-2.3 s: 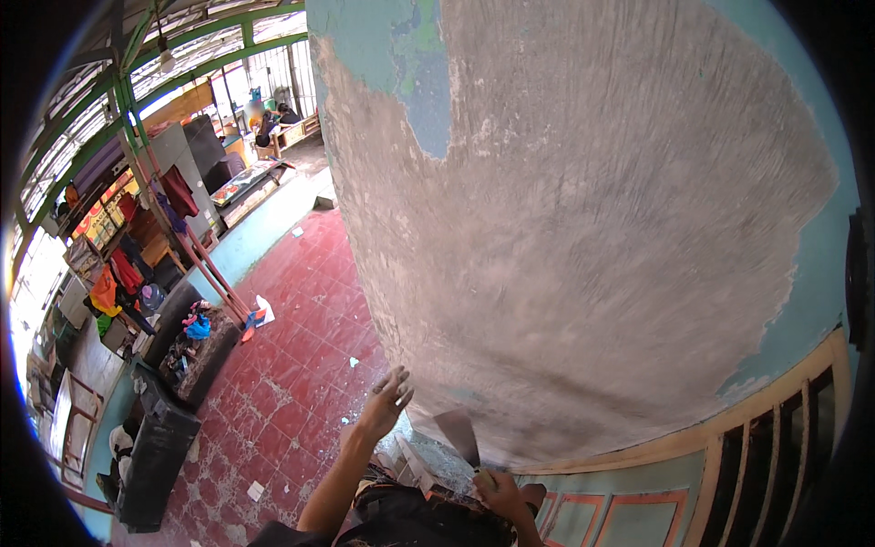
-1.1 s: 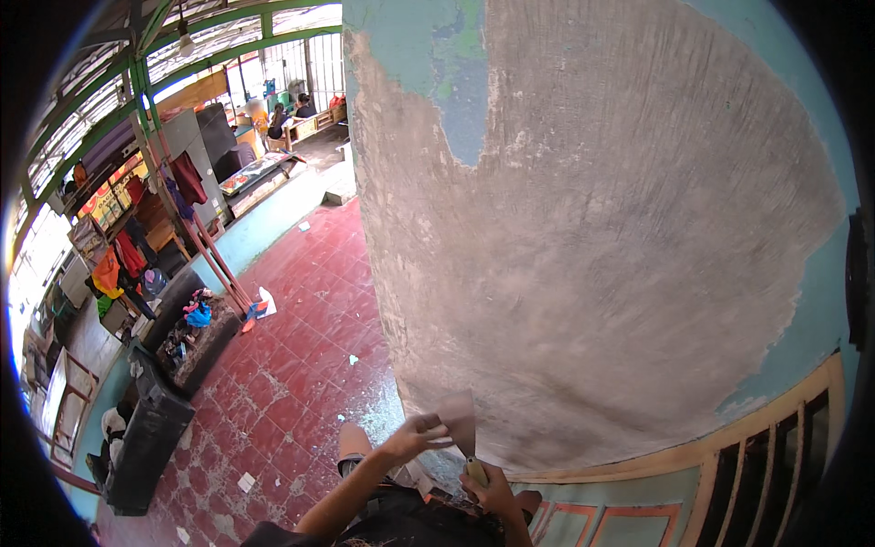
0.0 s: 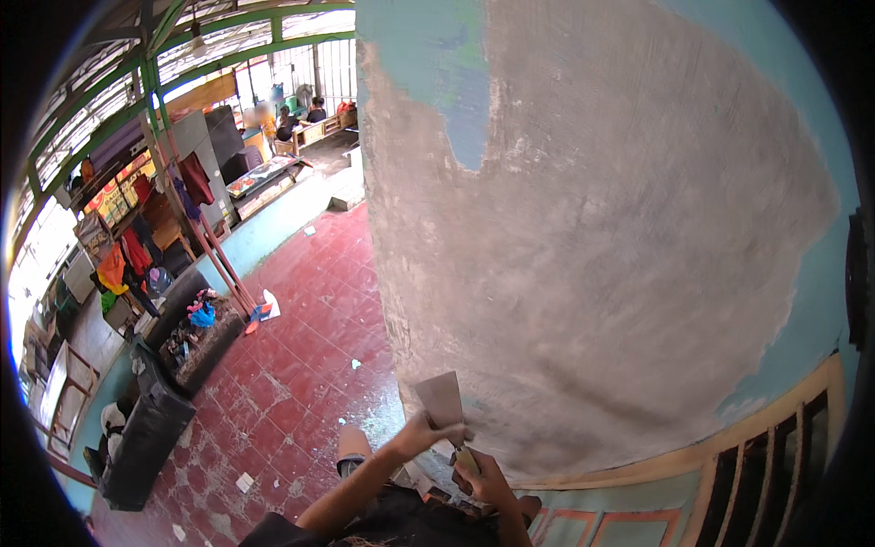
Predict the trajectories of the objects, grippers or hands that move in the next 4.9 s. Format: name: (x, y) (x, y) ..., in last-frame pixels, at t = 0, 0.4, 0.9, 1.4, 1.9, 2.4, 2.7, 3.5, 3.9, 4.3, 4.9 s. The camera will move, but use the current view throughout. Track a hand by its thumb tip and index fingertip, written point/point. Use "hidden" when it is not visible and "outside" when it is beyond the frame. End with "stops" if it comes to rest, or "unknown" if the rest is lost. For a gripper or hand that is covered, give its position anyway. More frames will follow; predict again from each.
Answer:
metal paint scraper with wooden handle: (450, 423) (492, 328) (501, 256) (501, 255) (498, 259) (496, 262) (497, 264) (489, 265) (486, 260) (483, 258) (488, 252)
left hand: (461, 428)/(466, 419) (446, 328)/(455, 291) (490, 254)/(504, 201) (485, 232)/(497, 186) (487, 233)/(499, 185) (483, 236)/(496, 188) (484, 236)/(495, 187) (483, 237)/(490, 185) (478, 229)/(491, 178) (475, 227)/(491, 178) (476, 222)/(494, 171)
right hand: (455, 463)/(453, 465) (487, 376)/(481, 351) (488, 299)/(491, 258) (479, 302)/(488, 268) (471, 304)/(489, 273) (471, 306)/(485, 276) (476, 308)/(489, 271) (462, 308)/(480, 276) (460, 302)/(479, 271) (457, 298)/(470, 265) (463, 293)/(480, 260)

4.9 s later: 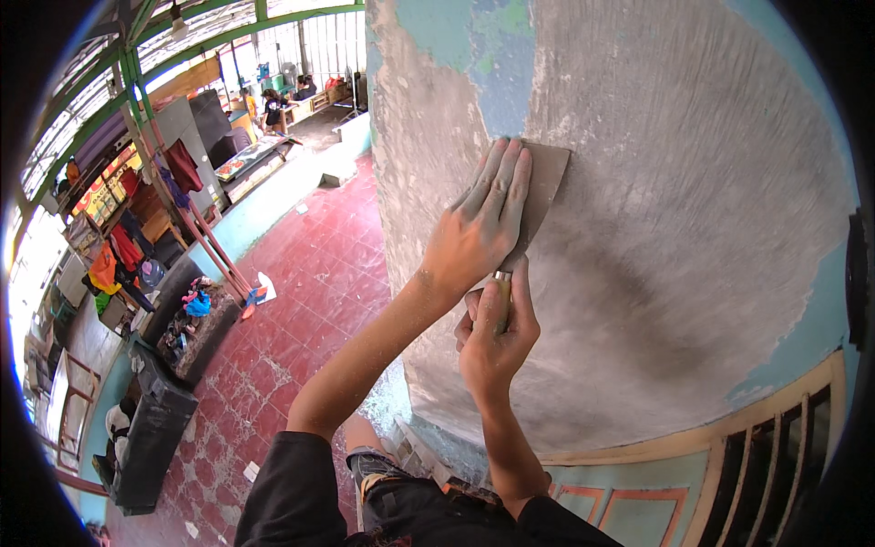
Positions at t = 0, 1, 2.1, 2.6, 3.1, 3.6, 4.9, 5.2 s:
metal paint scraper with wooden handle: (517, 237) (512, 213) (508, 209) (509, 197) (512, 204) (502, 163) (533, 271) (526, 240)
left hand: (501, 202)/(525, 148) (496, 181)/(512, 123) (491, 174)/(513, 113) (493, 164)/(505, 107) (497, 166)/(509, 108) (481, 134)/(492, 75) (500, 284)/(509, 237) (528, 219)/(544, 170)
right hand: (492, 282)/(507, 245) (486, 259)/(505, 220) (483, 255)/(502, 220) (479, 243)/(499, 213) (480, 249)/(503, 216) (473, 212)/(495, 176) (526, 321)/(526, 283) (511, 291)/(520, 253)

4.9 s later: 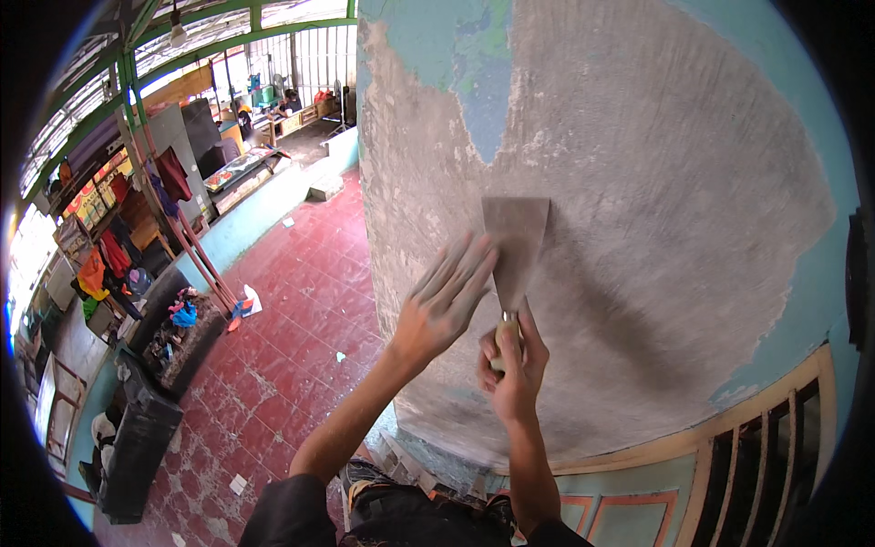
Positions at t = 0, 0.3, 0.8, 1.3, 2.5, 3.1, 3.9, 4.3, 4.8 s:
metal paint scraper with wooden handle: (511, 280) (503, 250) (492, 229) (494, 253) (496, 262) (497, 252) (503, 240) (508, 239) (513, 244)
left hand: (480, 293)/(487, 248) (505, 230)/(520, 183) (493, 198)/(509, 149) (496, 224)/(514, 179) (488, 229)/(507, 181) (487, 223)/(507, 175) (488, 212)/(514, 162) (494, 205)/(520, 156) (497, 204)/(521, 154)
right hand: (504, 328)/(504, 292) (489, 298)/(498, 263) (476, 287)/(499, 249) (479, 308)/(502, 271) (471, 307)/(494, 276) (471, 293)/(490, 263) (469, 288)/(493, 258) (476, 282)/(502, 253) (484, 280)/(504, 252)

